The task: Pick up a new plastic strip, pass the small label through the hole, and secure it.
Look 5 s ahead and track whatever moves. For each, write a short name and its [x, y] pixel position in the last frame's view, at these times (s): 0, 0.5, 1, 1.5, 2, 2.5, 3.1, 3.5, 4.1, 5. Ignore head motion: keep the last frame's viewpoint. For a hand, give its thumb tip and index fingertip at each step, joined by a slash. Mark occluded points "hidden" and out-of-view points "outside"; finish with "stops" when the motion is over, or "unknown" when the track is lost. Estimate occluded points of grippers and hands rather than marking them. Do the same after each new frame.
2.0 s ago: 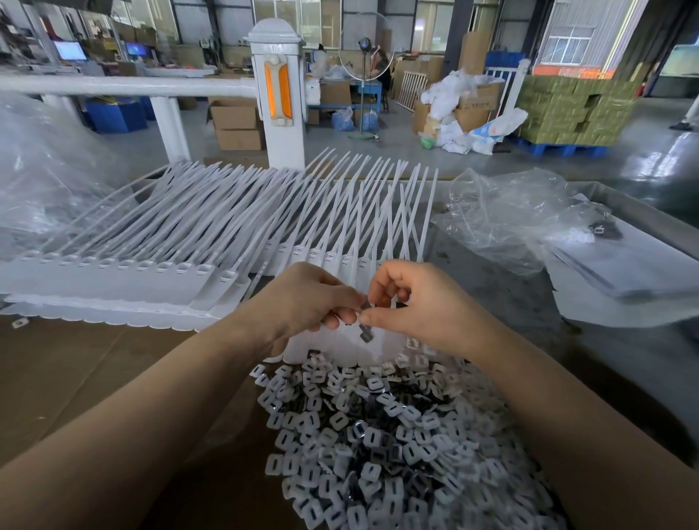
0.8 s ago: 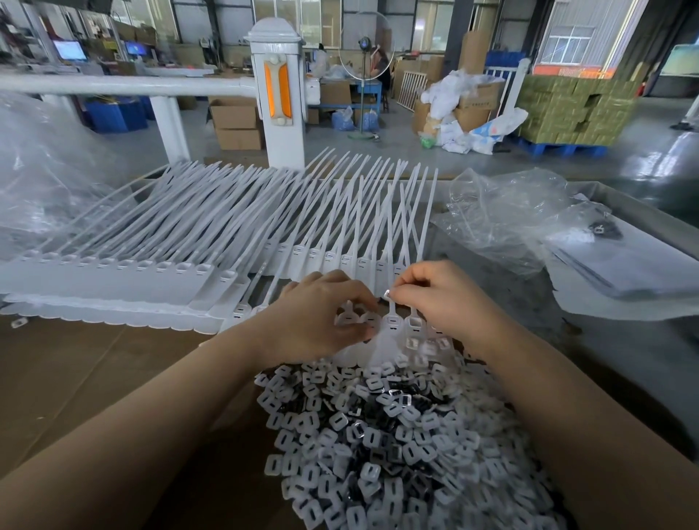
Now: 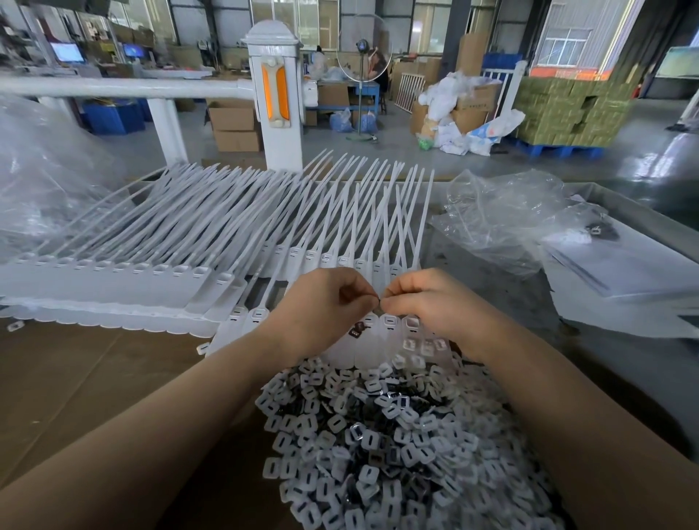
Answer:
small metal clip: [380, 303] [411, 313] [414, 319] hidden hidden hidden hidden hidden hidden hidden
small metal clip: [356, 331] [356, 331] hidden hidden hidden hidden hidden [367, 333] [378, 287] [389, 286]
left hand: [376, 299]/[379, 305] [414, 308]/[405, 313] [417, 310]/[405, 319] [418, 310]/[404, 317] [420, 311]/[401, 316] [419, 315]/[411, 321] [404, 316]/[417, 316] [365, 345]/[363, 326] [365, 287]/[369, 292] [377, 285]/[373, 291]
right hand: [375, 305]/[376, 308] [414, 266]/[410, 275] [411, 265]/[407, 270] [411, 265]/[407, 269] [413, 265]/[407, 270] [413, 265]/[407, 270] [415, 264]/[409, 268] [411, 268]/[406, 272] [390, 276]/[389, 275] [385, 286]/[383, 292]

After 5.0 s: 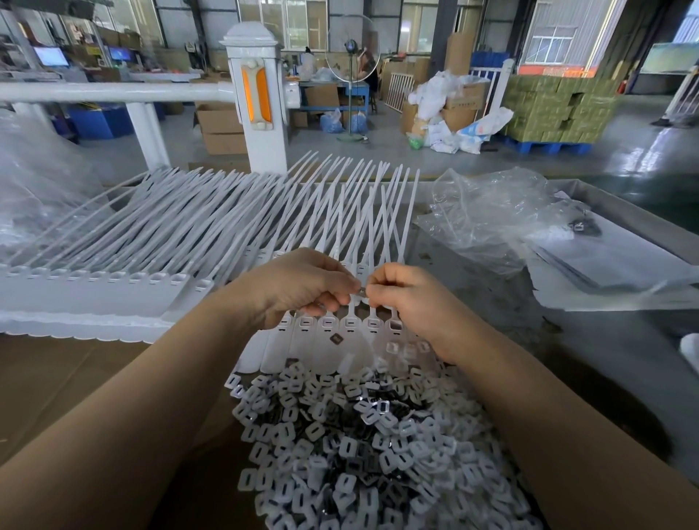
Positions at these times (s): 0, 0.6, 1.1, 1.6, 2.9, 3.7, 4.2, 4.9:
small metal clip: [363, 292] [415, 317] hidden hidden hidden hidden hidden hidden
left hand: [357, 290]/[354, 296] [413, 309]/[409, 320] [414, 315]/[406, 325] [407, 319]/[417, 320] [403, 331]/[424, 313] [400, 331]/[431, 323] stops
right hand: [365, 290]/[362, 296] [407, 262]/[396, 266] [406, 261]/[396, 266] [410, 260]/[400, 265] [438, 267]/[432, 262] [429, 267]/[421, 265] stops

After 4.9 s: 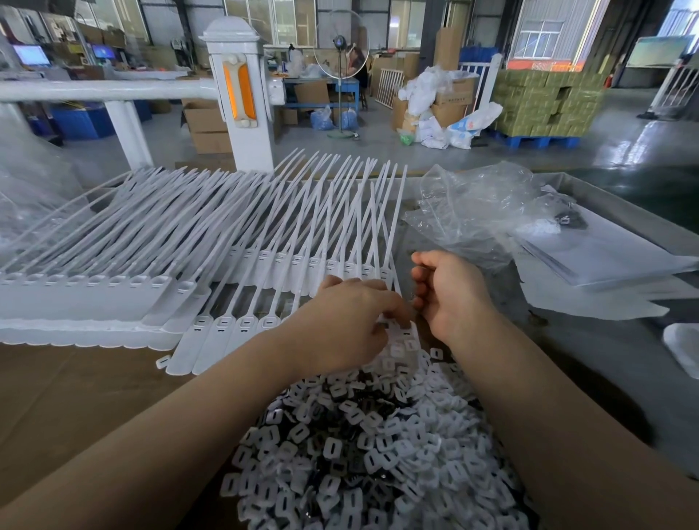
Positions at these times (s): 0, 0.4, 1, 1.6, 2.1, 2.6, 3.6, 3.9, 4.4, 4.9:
small metal clip: hidden hidden hidden hidden [389, 274] [371, 271] [406, 314] hidden hidden hidden
left hand: [384, 325]/[416, 317] [385, 328]/[417, 319] [380, 329]/[414, 320] [406, 307]/[409, 303] [383, 275]/[387, 275] [362, 270]/[368, 267] [408, 308]/[399, 314] [411, 308]/[395, 318] [406, 307]/[395, 320] [394, 317]/[404, 321]
right hand: [413, 261]/[408, 262] [412, 261]/[407, 262] [412, 262]/[407, 263] [413, 261]/[406, 261] [397, 262]/[390, 267] [372, 269]/[368, 275] [403, 262]/[395, 264] stops

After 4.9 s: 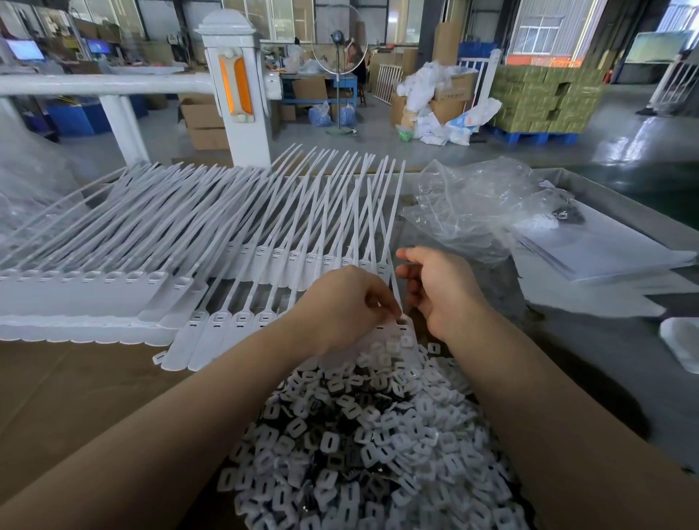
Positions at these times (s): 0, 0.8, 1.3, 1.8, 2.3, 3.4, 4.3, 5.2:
small white plastic cap: hidden [416, 350] [382, 270] [366, 269] [360, 270] [380, 319] hidden hidden
small white plastic cap: hidden hidden hidden hidden hidden hidden [398, 356] [373, 292]
left hand: [392, 313]/[402, 317] [416, 353]/[417, 345] [378, 275]/[372, 275] [362, 273]/[358, 266] [355, 266]/[357, 272] [384, 311]/[370, 314] [394, 359]/[407, 348] [369, 286]/[368, 293]
right hand: [402, 256]/[393, 258] [397, 258]/[393, 265] [389, 257]/[382, 262] [365, 262]/[364, 271] [361, 269]/[362, 272] [383, 257]/[378, 263] stops

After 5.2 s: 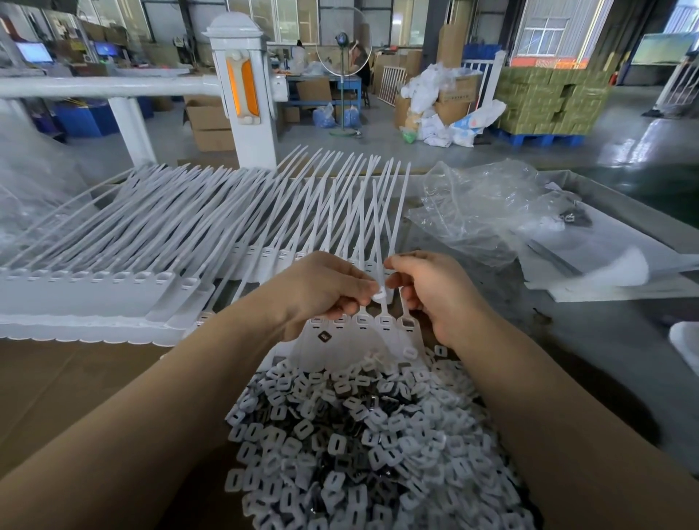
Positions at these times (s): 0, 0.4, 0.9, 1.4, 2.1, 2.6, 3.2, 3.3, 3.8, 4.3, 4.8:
small white plastic cap: [379, 295] [407, 315] [409, 321] hidden hidden hidden hidden hidden hidden hidden hidden
left hand: [375, 288]/[374, 296] [405, 307]/[398, 318] [405, 312]/[394, 317] [404, 319]/[423, 325] [380, 326]/[391, 328] [406, 351]/[417, 354] [330, 341]/[328, 331] [331, 352]/[327, 337] [312, 341]/[314, 307] [318, 347]/[318, 313] [325, 338]/[315, 307]
right hand: [390, 263]/[384, 265] [394, 261]/[390, 264] [394, 261]/[389, 264] [394, 263]/[388, 268] [399, 259]/[392, 262] [395, 261]/[390, 269] [366, 277]/[365, 276] [358, 288]/[360, 286] [376, 280]/[374, 283] [392, 277]/[399, 279] [393, 280]/[390, 275]

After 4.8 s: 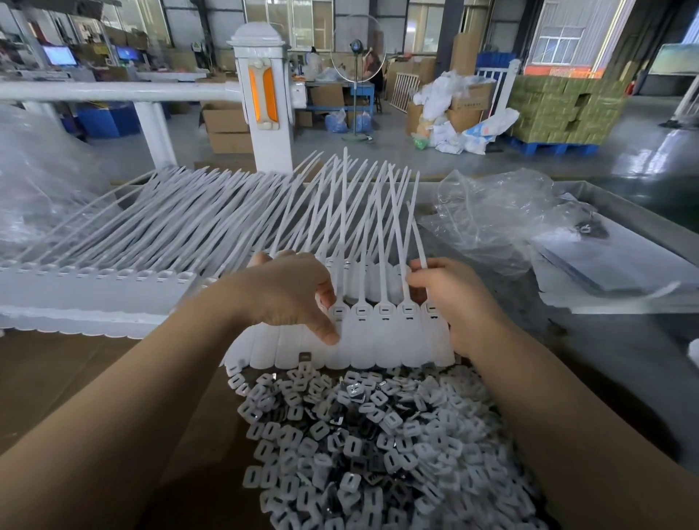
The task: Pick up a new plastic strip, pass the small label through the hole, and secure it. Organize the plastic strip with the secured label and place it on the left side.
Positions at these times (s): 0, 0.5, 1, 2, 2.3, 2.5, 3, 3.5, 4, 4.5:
white plastic seal strip sheet: [339, 301] [344, 289] [353, 274] [339, 258] [344, 250] [342, 244] [334, 236] stops
white plastic seal strip sheet: [143, 256] [143, 256] [143, 256] [143, 256] [143, 256] [143, 256] [146, 254] [154, 257] [237, 238] [340, 252]
left hand: [341, 339]/[332, 308] [319, 366]/[347, 297] [340, 366]/[357, 281] [340, 305]/[340, 256] [353, 295]/[343, 250] [350, 288]/[331, 247] [282, 272]/[246, 213] [212, 275]/[196, 277] [281, 187]/[282, 230] [350, 252]/[349, 204]
right hand: [408, 285]/[406, 280] [417, 266]/[413, 244] [440, 255]/[427, 231] [417, 294]/[427, 245] [421, 290]/[431, 234] [397, 297]/[407, 231] [370, 304]/[365, 243] [359, 313]/[344, 261] [352, 277]/[344, 273] [406, 264]/[403, 260]

